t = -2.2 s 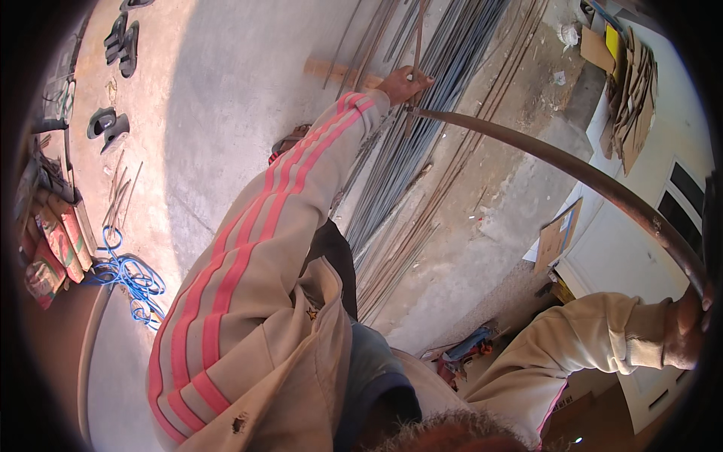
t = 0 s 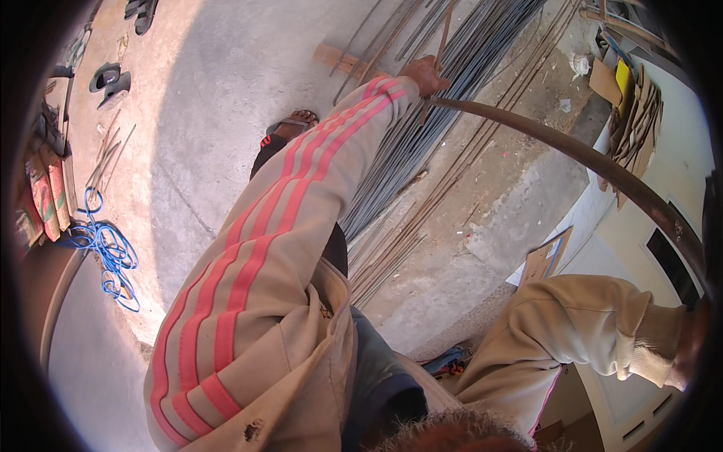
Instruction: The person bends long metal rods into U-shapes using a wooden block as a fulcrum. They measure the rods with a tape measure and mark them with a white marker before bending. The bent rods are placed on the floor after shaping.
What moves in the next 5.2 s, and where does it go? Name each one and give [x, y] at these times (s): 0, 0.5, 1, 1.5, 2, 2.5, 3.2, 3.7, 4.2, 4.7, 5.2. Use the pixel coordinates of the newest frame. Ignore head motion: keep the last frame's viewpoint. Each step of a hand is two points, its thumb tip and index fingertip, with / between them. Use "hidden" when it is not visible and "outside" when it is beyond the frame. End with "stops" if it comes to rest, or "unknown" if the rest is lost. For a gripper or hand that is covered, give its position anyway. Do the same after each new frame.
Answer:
long brown steel bending bar: hidden hidden hidden [463, 244] [481, 275] [481, 218] [454, 207] [443, 198] [409, 189] [406, 200] [403, 199]
paint-flecked grey bending bar with blue head: hidden hidden hidden [361, 142] [375, 129] hidden hidden hidden [382, 125] stops
rusty steel rod: [446, 28] [448, 27] [443, 33] [445, 31] [443, 34] [444, 38] [437, 38] [442, 44] [443, 51] [443, 42] [444, 45]
left hand: [446, 84]/[435, 67] [448, 80]/[437, 64] [448, 76]/[435, 64] [445, 68]/[436, 57] [444, 72]/[435, 62] [449, 83]/[433, 66] [444, 80]/[429, 68] [451, 84]/[434, 70] stops

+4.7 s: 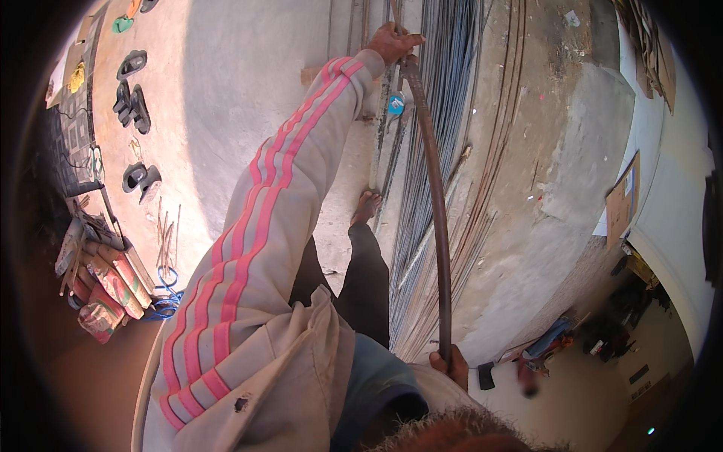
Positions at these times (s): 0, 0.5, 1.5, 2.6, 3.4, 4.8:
long brown steel bending bar: [436, 192] [436, 191] [409, 188] [427, 180] [403, 180] [337, 150]
paint-flecked grey bending bar with blue head: [383, 124] [389, 120] [387, 130] [368, 119] [362, 125] [363, 130]
rusty steel rod: [395, 11] [400, 13] [404, 19] [374, 9] [356, 18] [344, 4]
left hand: [424, 39]/[410, 37] [428, 43]/[413, 40] [422, 41]/[414, 41] [398, 37]/[387, 39] [367, 42]/[367, 39] [346, 22]/[339, 25]
right hand: [433, 356]/[438, 363] [418, 361]/[427, 365] [383, 326]/[393, 329] [436, 337]/[444, 346] [417, 316]/[423, 321] [367, 254]/[374, 257]

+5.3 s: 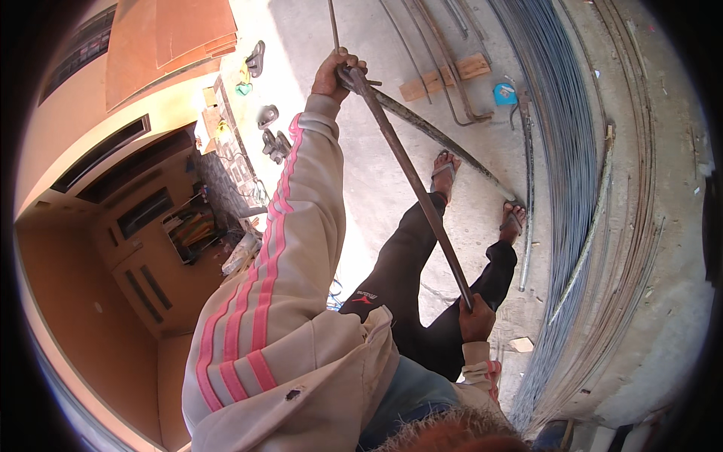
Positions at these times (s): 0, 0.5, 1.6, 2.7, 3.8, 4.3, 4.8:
long brown steel bending bar: [416, 181] [417, 176] [431, 170] [559, 133] [564, 97] stops
paint-flecked grey bending bar with blue head: [435, 134] [433, 132] [440, 129] [423, 127] [419, 145] [510, 169] [561, 181]
rusty steel rod: [333, 25] [335, 22] [340, 11] [332, 14] [305, 58] [328, 59] [414, 61]
left hand: [344, 53]/[343, 56] [346, 53]/[346, 53] [345, 43]/[346, 45] [324, 46]/[342, 53] [310, 88]/[318, 94] [338, 88]/[346, 93] [426, 87]/[428, 90]
right hand: [462, 300]/[469, 304] [466, 305]/[471, 310] [481, 276]/[486, 278] [554, 228]/[557, 231] [439, 158]/[445, 149] [520, 191]/[532, 187] [546, 211]/[559, 212]

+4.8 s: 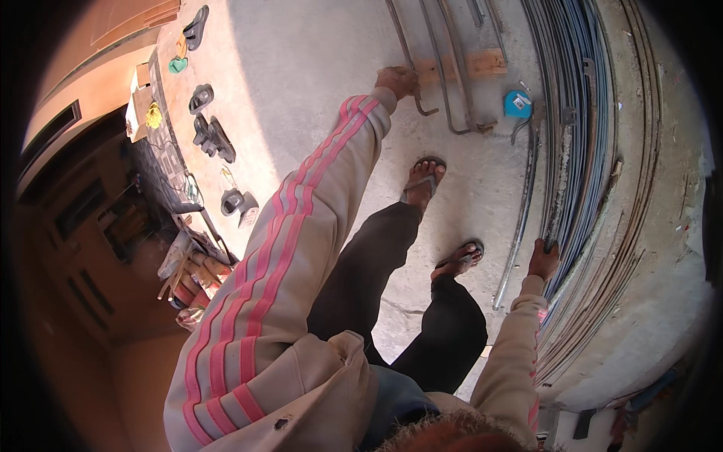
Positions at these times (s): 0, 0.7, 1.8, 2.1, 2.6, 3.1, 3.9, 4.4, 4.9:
paint-flecked grey bending bar with blue head: [556, 209] [554, 158] [548, 114] [547, 112] [557, 131] [560, 172] [529, 136] [534, 136] [516, 132]
grey steel rod: hidden hidden outside outside [412, 29] [445, 32] outside outside outside
left hand: [413, 76]/[412, 79] [395, 32]/[403, 38] [409, 35]/[413, 40] [382, 36]/[387, 44] [408, 19]/[426, 24] [443, 21]/[458, 22] outside/[551, 2] outside outside
right hand: [537, 241]/[548, 241] [536, 201]/[550, 197] [532, 172]/[537, 169] [532, 169]/[544, 162] [542, 208]/[552, 209] [531, 246]/[540, 245] [509, 206]/[516, 201] [508, 205]/[520, 201] [497, 200]/[508, 195]

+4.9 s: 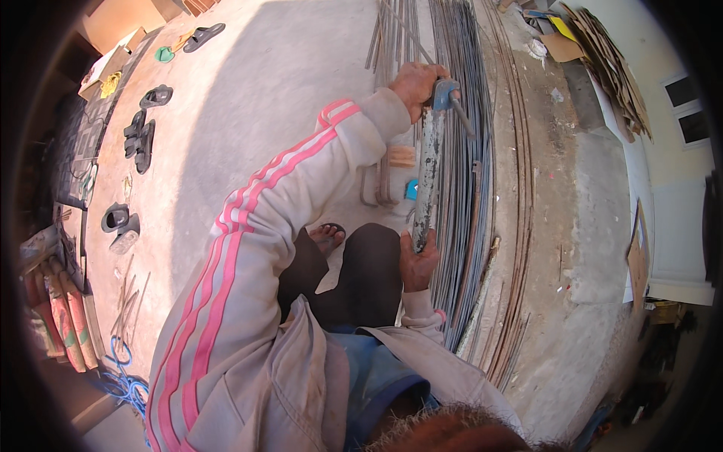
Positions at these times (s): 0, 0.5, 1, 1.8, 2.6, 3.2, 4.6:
long brown steel bending bar: [476, 212] [476, 212] [476, 212] [476, 212] [476, 212] [476, 212] [486, 234]
paint-flecked grey bending bar with blue head: [428, 175] [416, 188] [410, 183] [409, 204] [390, 218] [389, 225] [407, 214]
grey steel rod: [423, 52] [420, 75] [417, 70] [423, 94] [411, 104] [417, 88] [421, 90]
left hand: [446, 69]/[452, 75] [437, 88]/[444, 91] [431, 83]/[439, 90] [451, 114]/[440, 122] [426, 118]/[419, 122] [424, 108]/[415, 112] [448, 114]/[437, 124]
right hand: [407, 231]/[415, 231] [400, 243]/[407, 246] [396, 239]/[403, 244] [393, 249]/[399, 254] [385, 285]/[388, 286] [402, 284]/[398, 286] [459, 296]/[465, 294]

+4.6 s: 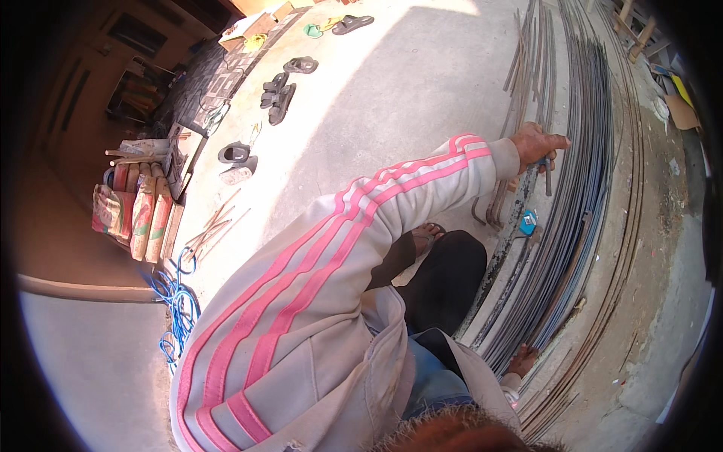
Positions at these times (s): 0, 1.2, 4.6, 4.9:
long brown steel bending bar: [574, 288] [604, 281] hidden hidden
paint-flecked grey bending bar with blue head: [508, 232] [501, 239] [519, 263] [507, 270]
grey steel rod: [546, 113] hidden [565, 137] [555, 135]
left hand: [566, 143]/[556, 151] [556, 130]/[547, 140] [592, 185]/[571, 174] [580, 187]/[560, 179]
right hand: [525, 345]/[531, 345] [695, 260]/[678, 265] unknown

